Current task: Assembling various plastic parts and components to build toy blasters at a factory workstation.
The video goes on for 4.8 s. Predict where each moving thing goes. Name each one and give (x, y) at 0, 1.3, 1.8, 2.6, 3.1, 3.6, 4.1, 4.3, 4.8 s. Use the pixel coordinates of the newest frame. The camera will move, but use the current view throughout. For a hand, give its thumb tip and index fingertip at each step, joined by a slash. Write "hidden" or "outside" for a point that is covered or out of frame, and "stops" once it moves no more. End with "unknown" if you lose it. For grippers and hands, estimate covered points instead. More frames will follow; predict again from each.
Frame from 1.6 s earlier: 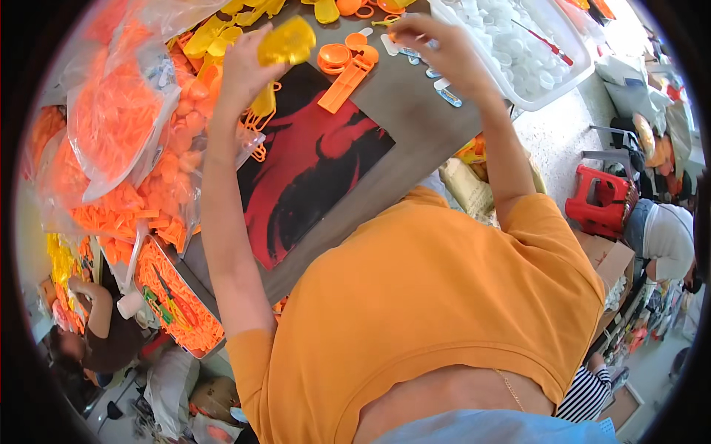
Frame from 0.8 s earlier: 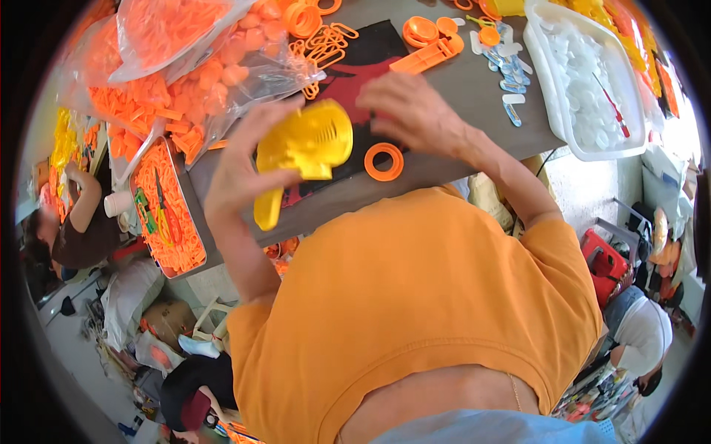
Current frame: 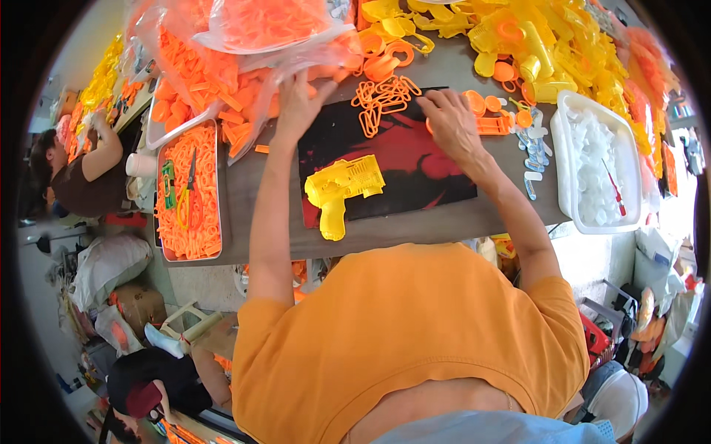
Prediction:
yellow blaster shell half: (342, 185) (332, 169) (332, 173) (309, 207) (323, 217) (341, 172) (353, 152) (355, 152) (361, 150)
white motor unit with tube and wires: hidden hidden hidden (247, 270) (276, 309) (458, 202) (392, 184) (392, 183) (388, 189)
orange battery holder: hidden hidden hidden hidden (288, 315) (439, 183) (434, 153) stops
left hand: (334, 85)/(312, 58) (264, 294)/(261, 293) (265, 269)/(260, 267) (233, 284)/(229, 279) (245, 284)/(235, 279) (319, 167)/(302, 147) (346, 152)/(338, 136) stops
right hand: (428, 118)/(417, 102) (384, 177)/(365, 155) (385, 170)/(368, 150) (347, 194)/(329, 188) (255, 300)/(237, 284) (465, 126)/(448, 125) (380, 160)/(385, 155) stops

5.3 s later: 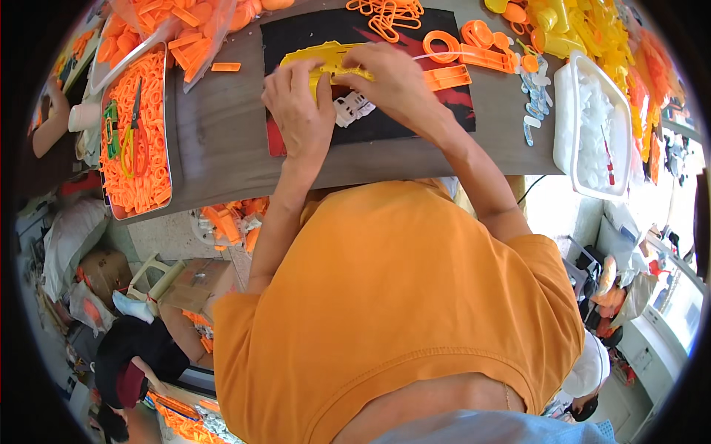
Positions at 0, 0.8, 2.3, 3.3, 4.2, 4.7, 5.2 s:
white motor unit with tube and wires: (353, 108) (353, 108) (364, 86) (363, 94) (357, 89) (362, 83) (362, 67)
orange battery holder: (446, 78) (453, 59) (308, 87) (311, 82) (314, 74) (317, 70) (320, 73)
left hand: (326, 73)/(315, 60) (333, 74)/(332, 67) (314, 94)/(304, 69) (316, 94)/(315, 75) (316, 90)/(313, 80) (327, 65)/(328, 54) (336, 76)/(332, 69)
right hand: (349, 74)/(357, 62) (443, 64)/(449, 43) (374, 59)/(383, 40) (347, 57)/(340, 49) (346, 72)/(340, 61) (359, 104)/(341, 77) (369, 47)/(372, 37)

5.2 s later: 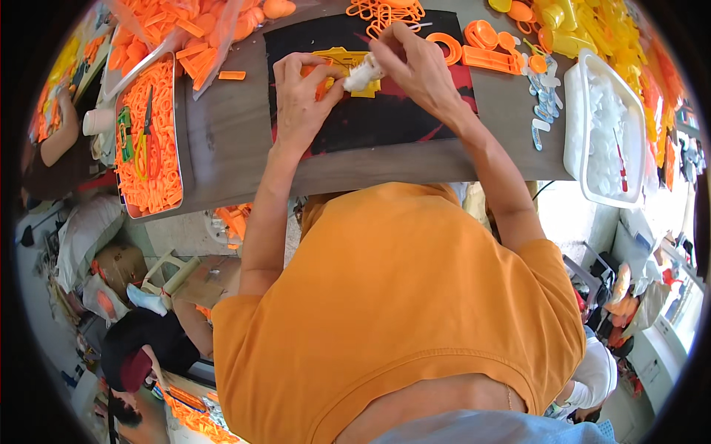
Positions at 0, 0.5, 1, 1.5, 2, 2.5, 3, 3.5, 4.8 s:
yellow blaster shell half: (342, 69) (361, 76) (356, 68) (353, 57) (360, 52) (356, 53) (351, 48) (346, 52) (366, 85)
white motor unit with tube and wires: (363, 73) (370, 51) (338, 48) (341, 40) (343, 39) (335, 36) (345, 34) (355, 33) (380, 69)
orange battery holder: (317, 82) (317, 84) (318, 87) (318, 89) (319, 91) (314, 95) (312, 90) (307, 93) hidden
orange plastic ring: (443, 49) (443, 49) (443, 49) (429, 42) (418, 47) (439, 46) stops
left hand: (340, 82)/(336, 74) (356, 63)/(363, 33) (342, 59)/(338, 29) (345, 54)/(330, 25) (345, 54)/(334, 27) (336, 53)/(327, 25) (328, 47)/(339, 19) (335, 48)/(349, 20) (356, 74)/(367, 59)
right hand: (371, 53)/(375, 42) (388, 29)/(387, 32) (379, 119)/(369, 113) (354, 58)/(363, 51) (349, 69)/(355, 62) (359, 73)/(358, 19) (348, 72)/(370, 2) (348, 69)/(364, 5) (373, 6)/outside

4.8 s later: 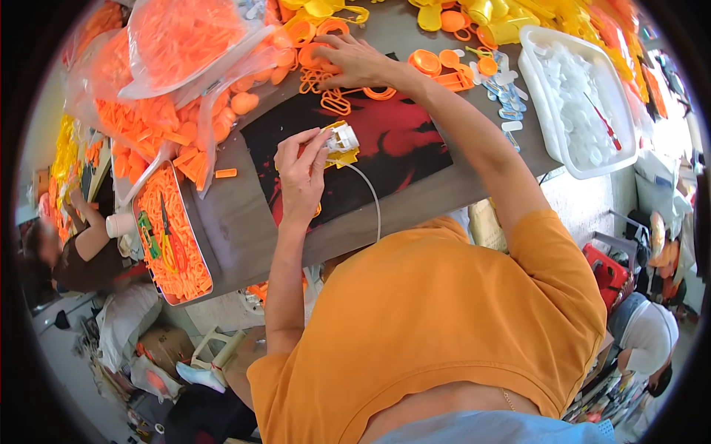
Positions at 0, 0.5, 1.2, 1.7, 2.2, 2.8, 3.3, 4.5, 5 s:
yellow blaster shell half: (337, 155) (305, 155) stops
bunch of orange rings: (314, 55) (336, 63) stops
scissors with red and yellow handles: (172, 241) (172, 241) (172, 241) (168, 227) (168, 249) (166, 244) (165, 246) (171, 262) (171, 262)
handful of orange ring triggers: hidden hidden hidden hidden hidden hidden (165, 193) (470, 123) (436, 72)
left hand: (325, 149)/(328, 133) (276, 150)/(267, 136) (172, 264)/(159, 256) (177, 216)/(165, 217) (159, 233)/(153, 238) (166, 234)/(153, 239) (167, 238)/(153, 245) (217, 229)/(211, 222) (283, 192)/(280, 180)
right hand: (321, 76)/(315, 54) (372, 81)/(359, 54) (373, 79)/(359, 60) (375, 79)/(362, 62) (242, 175)/(215, 161) (185, 224)/(157, 209) (160, 204)/(152, 190) (451, 100)/(446, 102) (421, 54)/(422, 40)

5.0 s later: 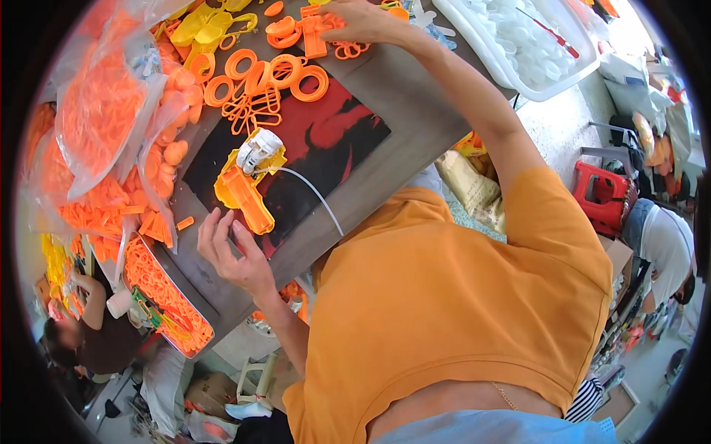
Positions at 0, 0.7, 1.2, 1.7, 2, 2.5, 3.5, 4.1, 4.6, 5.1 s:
yellow blaster shell half: (240, 180) (244, 176) (252, 169) (251, 171) (249, 172) (257, 168) (229, 183) (228, 202) (220, 228) (176, 226)
white motor unit with tube and wires: (260, 151) (260, 151) (260, 151) (260, 151) (260, 151) (264, 149) (245, 169) (247, 180) (210, 217) (175, 214)
orange battery holder: (247, 201) (248, 200) (256, 198) (264, 197) (264, 199) (265, 199) (238, 197) (226, 230) (220, 253) (198, 259)
small orange trigger: hidden (329, 108) (316, 150) (270, 182) (268, 179) (269, 181) hidden hidden hidden hidden
left hand: (233, 223)/(226, 213) (252, 203)/(236, 190) (247, 178)/(230, 161) (249, 178)/(234, 161) (252, 177)/(234, 161) (260, 169)/(238, 163) (258, 194)/(251, 181) (255, 199)/(243, 189) (227, 239)/(206, 228) (185, 234)/(166, 224)
right hand: (326, 31)/(324, 16) (334, 106)/(344, 109) (341, 146)/(319, 142) (281, 185)/(264, 180) (283, 185)/(266, 182) (297, 191)/(273, 188) (267, 168)/(254, 159) (274, 175)/(265, 148) (302, 309)/(290, 307) outside

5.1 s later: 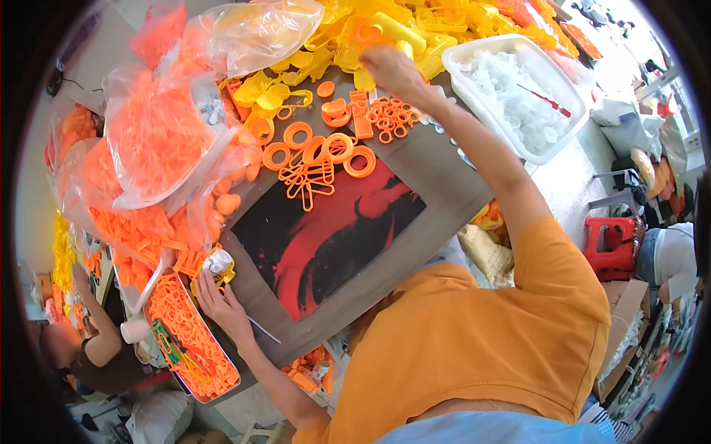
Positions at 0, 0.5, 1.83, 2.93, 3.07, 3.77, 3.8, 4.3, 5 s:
yellow blaster shell half: (216, 275) (217, 291) stops
orange battery holder: (237, 309) (216, 310) (216, 310) (216, 310) (216, 310) (216, 310) (216, 310) hidden hidden
yellow blaster shell half: hidden hidden (298, 256) (278, 276) (279, 286) (283, 294) stops
white motor unit with tube and wires: hidden hidden hidden hidden (308, 368) (233, 406) (233, 404) (216, 346) (198, 304)
left hand: (223, 285)/(206, 271) (284, 318)/(274, 308) (289, 314)/(283, 305) (329, 361)/(313, 360) (315, 369)/(299, 370) (241, 437)/(216, 407) (239, 435)/(213, 403) (215, 384)/(188, 343) (192, 326)/(169, 306)
right hand: (365, 63)/(362, 58) (344, 29)/(350, 21) (315, 232)/(304, 223) (290, 241)/(283, 242) (287, 255)/(281, 255) (278, 365)/(269, 359) (273, 365)/(264, 359) (272, 303)/(260, 314) (260, 280)/(252, 282)

